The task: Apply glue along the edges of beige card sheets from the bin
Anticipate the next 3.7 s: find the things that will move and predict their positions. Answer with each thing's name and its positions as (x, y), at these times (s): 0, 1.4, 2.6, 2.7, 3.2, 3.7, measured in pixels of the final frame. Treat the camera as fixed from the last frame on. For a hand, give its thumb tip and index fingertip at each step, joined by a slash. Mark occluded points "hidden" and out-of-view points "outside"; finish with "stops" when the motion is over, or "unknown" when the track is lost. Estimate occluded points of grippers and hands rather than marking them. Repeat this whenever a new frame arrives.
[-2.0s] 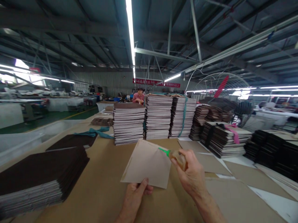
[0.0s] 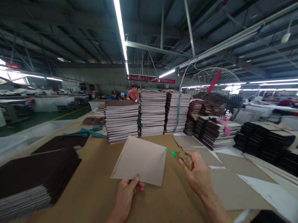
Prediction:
glue bottle with green nozzle: (184, 160) (183, 176) (182, 185) (182, 190) (182, 187) (181, 198)
left hand: (140, 174)/(142, 180) (139, 175)/(138, 177) stops
right hand: (181, 160)/(184, 156) (180, 178)/(184, 171) (180, 188)/(181, 179) (180, 190)/(180, 180) (180, 192)/(180, 183) (180, 197)/(179, 188)

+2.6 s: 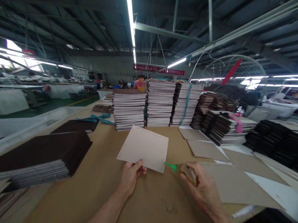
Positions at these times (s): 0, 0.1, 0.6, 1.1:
glue bottle with green nozzle: (186, 173) (186, 178) (186, 175) (184, 184)
right hand: (184, 175)/(186, 167) (184, 177)/(185, 169) (184, 179)/(184, 171) (183, 184)/(183, 175)

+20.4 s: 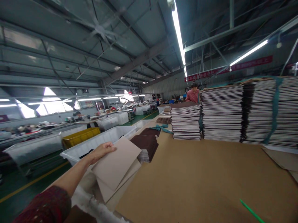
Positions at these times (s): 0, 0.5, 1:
beige card sheet: (117, 162) (155, 156) (219, 192)
left hand: (117, 147)/(112, 149) (149, 140)/(149, 142) (214, 161)/(211, 161)

